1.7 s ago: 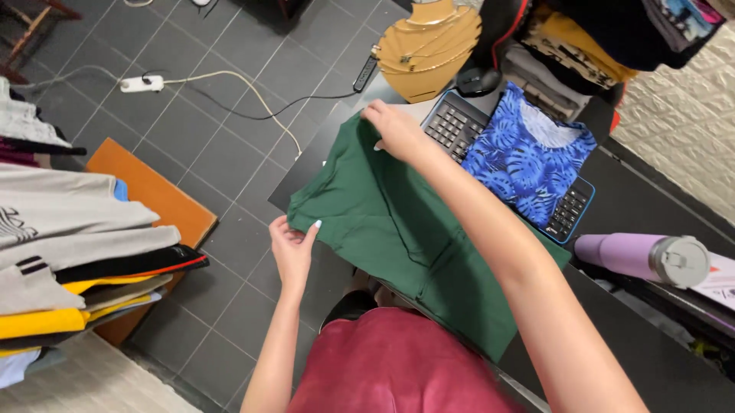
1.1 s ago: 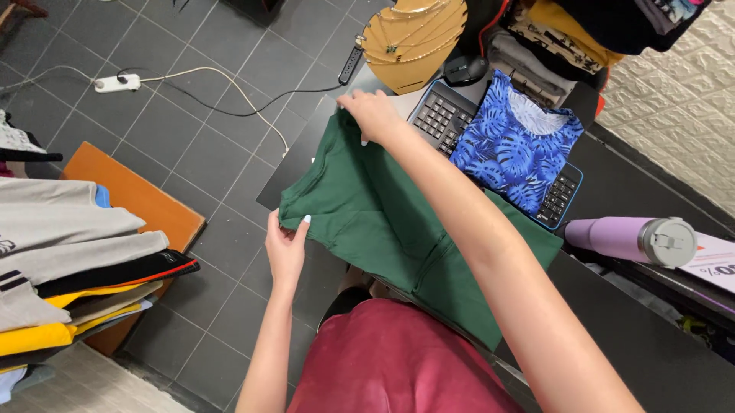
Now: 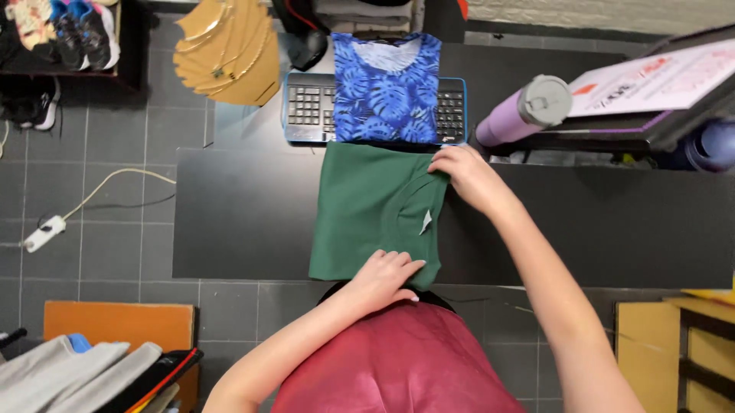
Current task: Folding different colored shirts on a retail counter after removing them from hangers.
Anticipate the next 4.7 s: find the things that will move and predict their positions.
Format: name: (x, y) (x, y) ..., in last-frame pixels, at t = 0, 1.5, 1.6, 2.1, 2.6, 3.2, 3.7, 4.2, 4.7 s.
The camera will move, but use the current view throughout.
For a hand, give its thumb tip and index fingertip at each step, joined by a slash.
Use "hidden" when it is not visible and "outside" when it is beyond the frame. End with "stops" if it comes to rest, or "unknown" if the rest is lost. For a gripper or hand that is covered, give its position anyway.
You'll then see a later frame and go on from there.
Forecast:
green t-shirt: (377, 211) (396, 220) (396, 220) (393, 224) (392, 202) (391, 82) (381, 95) (369, 82) (369, 82)
left hand: (415, 290)/(422, 262) (379, 223)/(372, 188) (383, 234)/(372, 195) (348, 237)/(325, 220) (347, 196)/(344, 189) (351, 79)/(343, 72) (350, 115)/(328, 96) (387, 130)/(393, 98) (362, 124)/(371, 109)
right hand: (453, 175)/(430, 169) (388, 254)/(393, 215) (397, 263)/(405, 222) (446, 249)/(459, 231) (441, 224)/(447, 187) (439, 90)/(446, 72) (423, 125)/(437, 98) (393, 126)/(385, 105) (407, 128)/(402, 116)

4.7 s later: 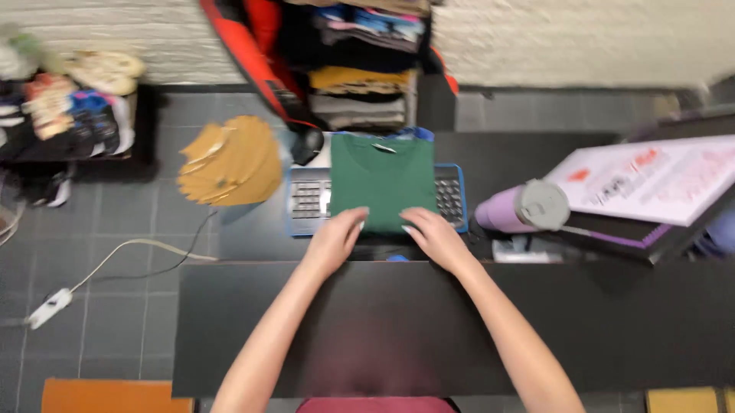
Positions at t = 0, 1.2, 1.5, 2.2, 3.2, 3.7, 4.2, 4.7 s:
left hand: (360, 228)/(368, 213) outside outside outside outside outside outside outside
right hand: (405, 230)/(400, 217) outside outside outside outside outside outside outside

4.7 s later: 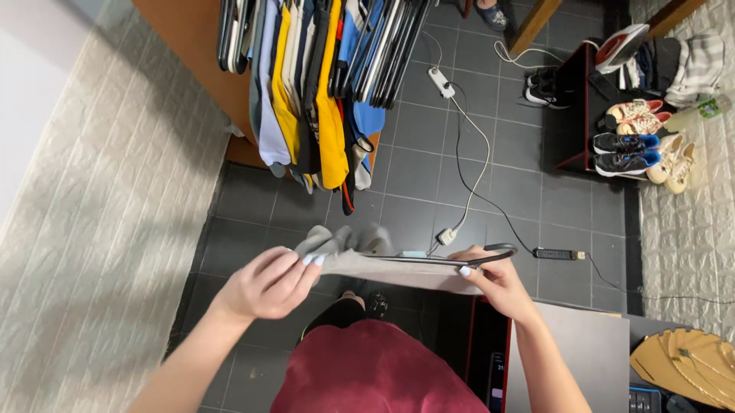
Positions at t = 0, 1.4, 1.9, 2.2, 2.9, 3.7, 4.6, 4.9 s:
light grey t-shirt: (385, 266) (356, 258) (358, 248) (361, 245) (326, 236) (297, 211) (322, 213) (358, 247)
black plastic hanger: (448, 259) (401, 235) (369, 219) (364, 205) (420, 127) outside hidden hidden
left hand: (311, 274)/(320, 266) (292, 252)/(271, 249) (238, 215)/(251, 213) (247, 199)/(249, 197) (280, 214)/(286, 211) (258, 190)/(261, 191) (312, 187)/(322, 195) (339, 238)/(344, 250)
right hand: (460, 269)/(452, 272) (418, 239)/(414, 241) (410, 221)/(407, 225) (411, 210)/(404, 213) (426, 138)/(432, 124) outside (349, 244)/(376, 211) (353, 269)/(361, 262)

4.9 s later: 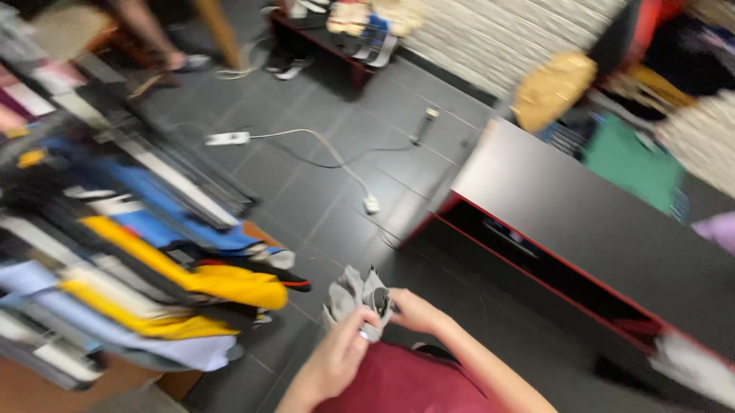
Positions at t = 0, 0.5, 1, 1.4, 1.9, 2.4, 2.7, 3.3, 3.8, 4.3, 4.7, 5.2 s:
light grey t-shirt: (358, 301) (506, 339) (642, 403) outside (683, 385) outside outside (614, 236) (611, 223) (619, 229) (642, 224) (626, 225)
left hand: (364, 332)/(376, 331) (439, 344)/(449, 336) (538, 318)/(537, 316) (559, 302)/(567, 303) (602, 352)/(591, 343) outside outside (491, 208)/(480, 213) (537, 208)/(530, 180) (600, 178)/(592, 149) (587, 179)/(583, 149) (552, 181)/(547, 151)
right hand: (383, 319)/(380, 309) (567, 367)/(563, 358) outside outside outside outside outside (602, 149)/(608, 129) (718, 261)/(719, 261) (707, 256)/(688, 243) outside (722, 278)/outside

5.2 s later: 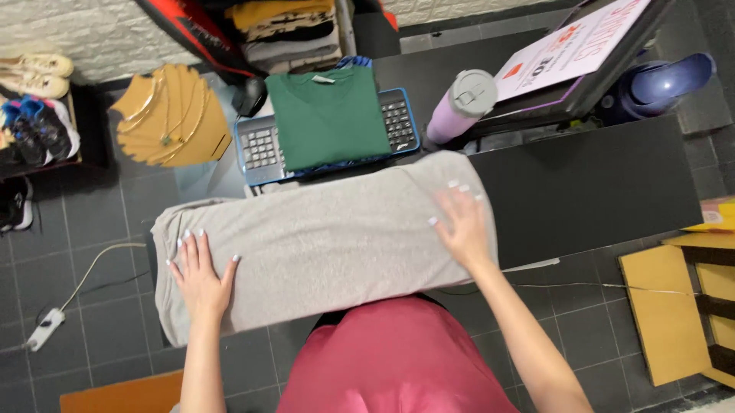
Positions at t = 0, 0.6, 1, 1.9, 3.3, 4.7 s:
light grey t-shirt: (327, 244) (337, 246) (343, 244) (332, 245) (347, 246) (354, 270)
left hand: (236, 258)/(204, 234) (186, 220)/(173, 223) (146, 223)/(138, 226) (222, 219)/(189, 201) (201, 340)/(207, 349) outside/(254, 398)
right hand: (436, 218)/(440, 192) (458, 170)/(456, 164) (506, 152)/(514, 138) (433, 179)/(447, 154) (506, 255)/(520, 250) (529, 302)/(540, 289)

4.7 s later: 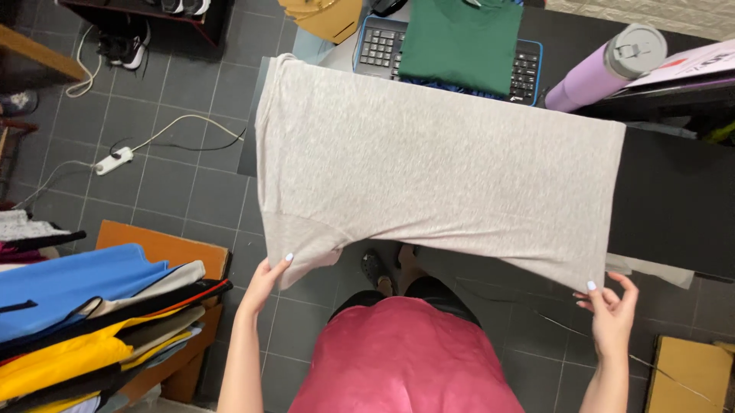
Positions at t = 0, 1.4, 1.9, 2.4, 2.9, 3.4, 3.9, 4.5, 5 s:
light grey t-shirt: (436, 172) (439, 143) (440, 139) (441, 143) (441, 143) (434, 144) (421, 145) (430, 146) (429, 144)
left hand: (291, 256)/(295, 248) (288, 87)/(295, 90) (310, 142)/(290, 115) (310, 164)/(286, 136) (276, 181)/(267, 166) (263, 180)/(252, 174) stops
right hand: (592, 285)/(610, 276) (632, 195)/(631, 190) (556, 194)/(583, 171) (559, 212)/(585, 190) (513, 186)/(511, 175) (361, 118)/(349, 107) (326, 92)/(316, 82) (387, 174)/(377, 172) (385, 193)/(376, 190)

